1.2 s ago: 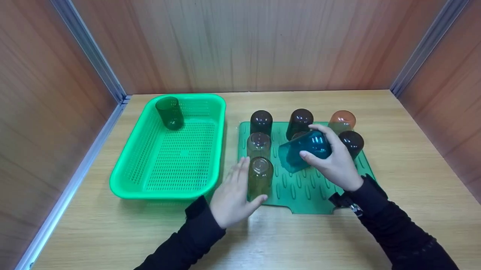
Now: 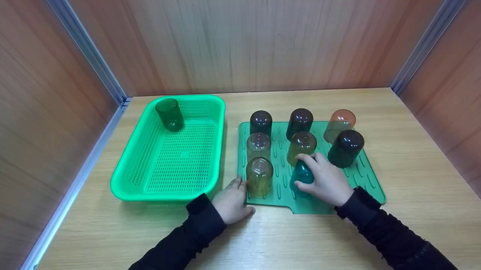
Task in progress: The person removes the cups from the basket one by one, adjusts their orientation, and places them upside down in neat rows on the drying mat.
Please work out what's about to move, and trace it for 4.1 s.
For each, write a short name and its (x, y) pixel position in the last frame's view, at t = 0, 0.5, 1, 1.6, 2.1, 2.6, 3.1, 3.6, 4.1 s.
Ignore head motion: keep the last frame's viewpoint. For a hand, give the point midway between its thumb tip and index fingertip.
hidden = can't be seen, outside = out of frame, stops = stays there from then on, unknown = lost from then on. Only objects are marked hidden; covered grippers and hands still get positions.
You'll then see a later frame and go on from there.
amber translucent cup: (171, 115) (171, 115) (171, 115) (171, 115) (171, 115) (171, 115) (171, 115) (172, 116) (182, 126)
left hand: (246, 194) (246, 194) (248, 180) (206, 130) (194, 118) (186, 115) (179, 115) (167, 118) (180, 120)
right hand: (292, 169) (291, 165) (277, 147) (232, 138) (211, 151) (208, 161) stops

